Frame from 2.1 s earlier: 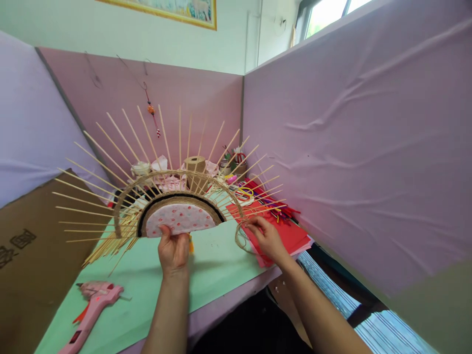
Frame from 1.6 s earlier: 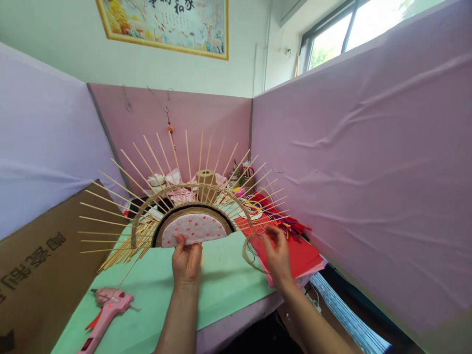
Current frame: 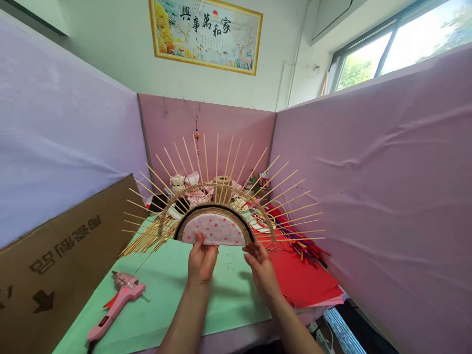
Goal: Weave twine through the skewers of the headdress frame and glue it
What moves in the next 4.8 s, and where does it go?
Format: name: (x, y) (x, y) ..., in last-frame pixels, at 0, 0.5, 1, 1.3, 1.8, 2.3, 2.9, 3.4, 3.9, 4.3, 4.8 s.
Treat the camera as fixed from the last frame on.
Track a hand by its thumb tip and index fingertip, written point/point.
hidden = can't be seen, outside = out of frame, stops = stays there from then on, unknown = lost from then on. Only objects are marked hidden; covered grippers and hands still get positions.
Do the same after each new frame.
semicircular headdress frame with skewers: (215, 216) (222, 208) (226, 209) (226, 210) (224, 213) (229, 213) (227, 212) (235, 214) stops
pink hot glue gun: (122, 299) (122, 299) (122, 299) (122, 299) (122, 299) (122, 299) (132, 278) (228, 214) (236, 209) stops
left hand: (199, 232)/(199, 221) (204, 238)/(192, 235) (243, 210)/(247, 195) (242, 209)/(247, 195) (244, 208)/(248, 191) (141, 260)/(130, 244) (138, 275)/(139, 274) (233, 225)/(231, 226) (239, 216)/(238, 227) stops
right hand: (245, 255)/(248, 247) (234, 228)/(239, 217) (231, 231)/(236, 216) (231, 232)/(235, 217) (230, 234)/(235, 217) (238, 233)/(242, 221) (239, 229)/(243, 221) (238, 230)/(240, 220) stops

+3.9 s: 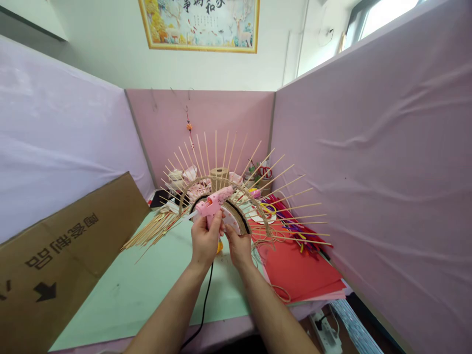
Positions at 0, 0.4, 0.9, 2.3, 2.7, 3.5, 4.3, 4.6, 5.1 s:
pink hot glue gun: (212, 205) (212, 205) (211, 205) (181, 214) (130, 282) (127, 286) stops
left hand: (220, 211)/(222, 222) (220, 211)/(221, 224) (219, 210)/(222, 224) (191, 222)/(188, 226) (137, 284)/(123, 291) (227, 192)/(238, 184) (228, 198)/(239, 184) (227, 207)/(238, 191) (206, 191)/(217, 176)

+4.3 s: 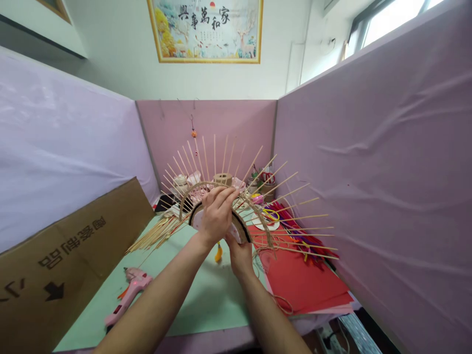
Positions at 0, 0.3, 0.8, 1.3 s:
left hand: (230, 204)/(240, 191) (228, 213)/(239, 197) (208, 197)/(219, 182) (221, 206)/(232, 188)

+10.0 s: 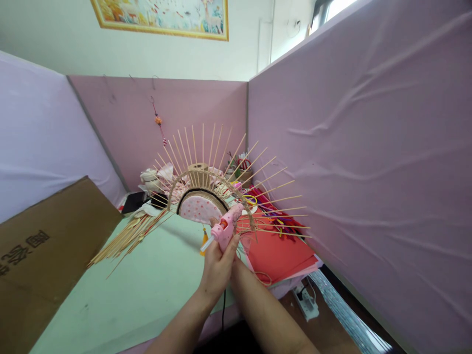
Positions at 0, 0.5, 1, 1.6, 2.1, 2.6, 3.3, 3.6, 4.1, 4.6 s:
semicircular headdress frame with skewers: hidden hidden (205, 202) (195, 207) stops
pink hot glue gun: (225, 227) (217, 235) (106, 295) (101, 297) stops
jute twine strand: hidden hidden (254, 224) (250, 231) (249, 224) (222, 248) (226, 241) (239, 233) (241, 233) (228, 242)
left hand: (237, 234)/(238, 231) (230, 244)/(230, 250) (108, 306)/(101, 310) (194, 224)/(197, 222) (190, 223)/(187, 218) stops

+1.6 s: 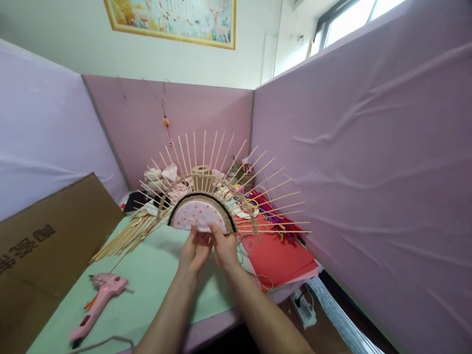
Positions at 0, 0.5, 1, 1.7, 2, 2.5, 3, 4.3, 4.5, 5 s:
jute twine strand: (255, 232) (253, 226) (229, 247) (234, 241) (244, 234) (246, 234) (235, 242) stops
left hand: (199, 224)/(203, 222) (195, 223)/(193, 217) stops
right hand: (213, 223)/(215, 214) (219, 252)/(219, 244) (240, 205)/(238, 190) (257, 220)/(258, 214) (251, 227)/(256, 225) (258, 236)/(256, 236) (244, 207)/(246, 202) (246, 209)/(244, 205) (252, 212)/(252, 206) (253, 217)/(249, 207)

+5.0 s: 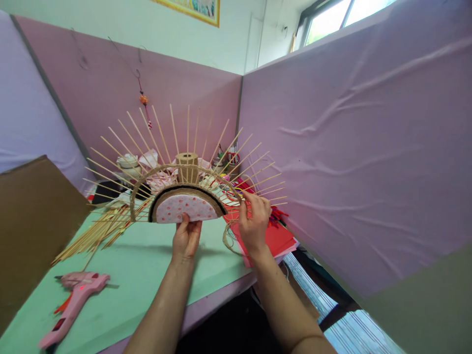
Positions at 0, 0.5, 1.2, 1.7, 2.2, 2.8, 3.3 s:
jute twine strand: (229, 228) (236, 221) (238, 219) (239, 220) (239, 219) (219, 238) (217, 241)
right hand: (246, 203)/(242, 193) (247, 211)/(251, 208) (242, 220)/(239, 217) (243, 219)/(241, 219) (248, 218)/(246, 213) (207, 190)/(198, 171) (194, 182)/(186, 164)

